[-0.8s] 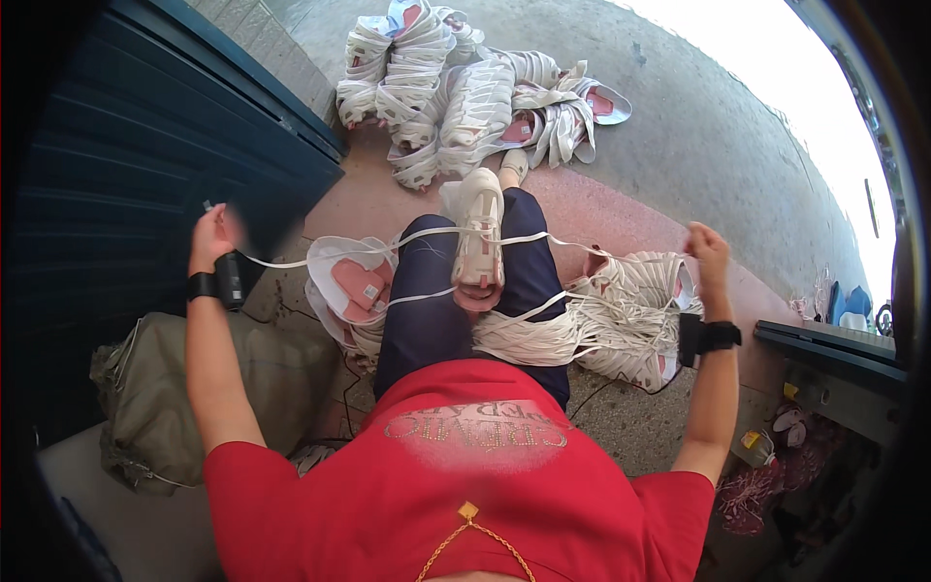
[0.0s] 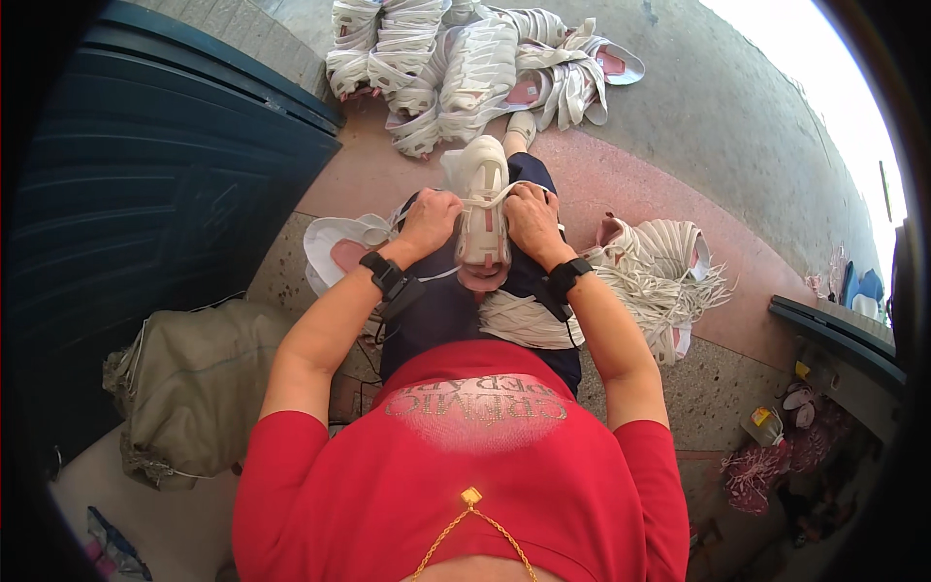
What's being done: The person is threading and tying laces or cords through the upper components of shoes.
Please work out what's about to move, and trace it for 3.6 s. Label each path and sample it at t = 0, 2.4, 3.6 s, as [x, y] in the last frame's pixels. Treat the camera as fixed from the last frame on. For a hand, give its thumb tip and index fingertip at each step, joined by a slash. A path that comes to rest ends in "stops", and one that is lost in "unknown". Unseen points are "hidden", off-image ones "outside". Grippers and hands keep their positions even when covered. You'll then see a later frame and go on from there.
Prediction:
white shoelace: [483, 201] [522, 230] [518, 239]
left hand: [459, 208]/[457, 206] [470, 184]/[474, 176] [513, 210]/[519, 206]

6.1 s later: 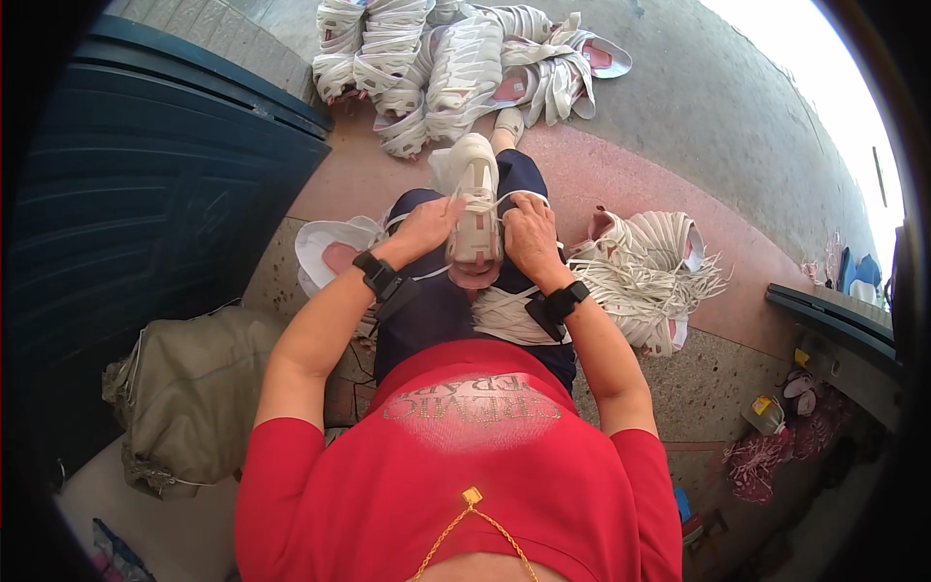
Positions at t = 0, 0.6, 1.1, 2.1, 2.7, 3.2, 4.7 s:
white shoelace: [479, 205] [476, 204] [475, 204] [487, 207] [492, 198] [500, 233] [477, 221]
left hand: [460, 199]/[450, 215] [452, 220]/[448, 221] [445, 213]/[440, 214] [474, 208]/[472, 193] [508, 175]/[500, 150] [478, 176]/[481, 153] [392, 134]/[400, 160]

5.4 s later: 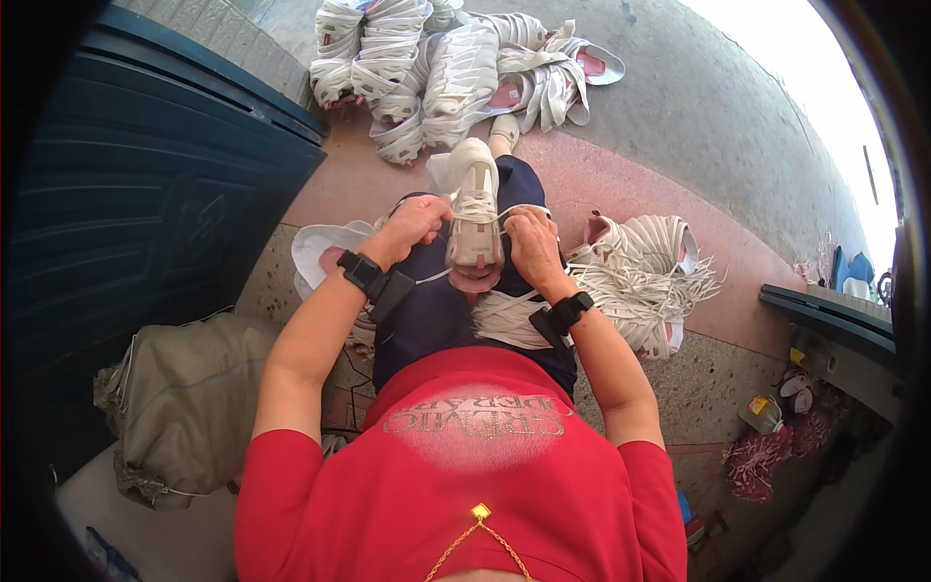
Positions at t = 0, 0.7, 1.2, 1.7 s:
left hand: [444, 204]/[445, 217] [448, 221]/[443, 226] [460, 233]/[450, 230] [466, 229]/[465, 225]

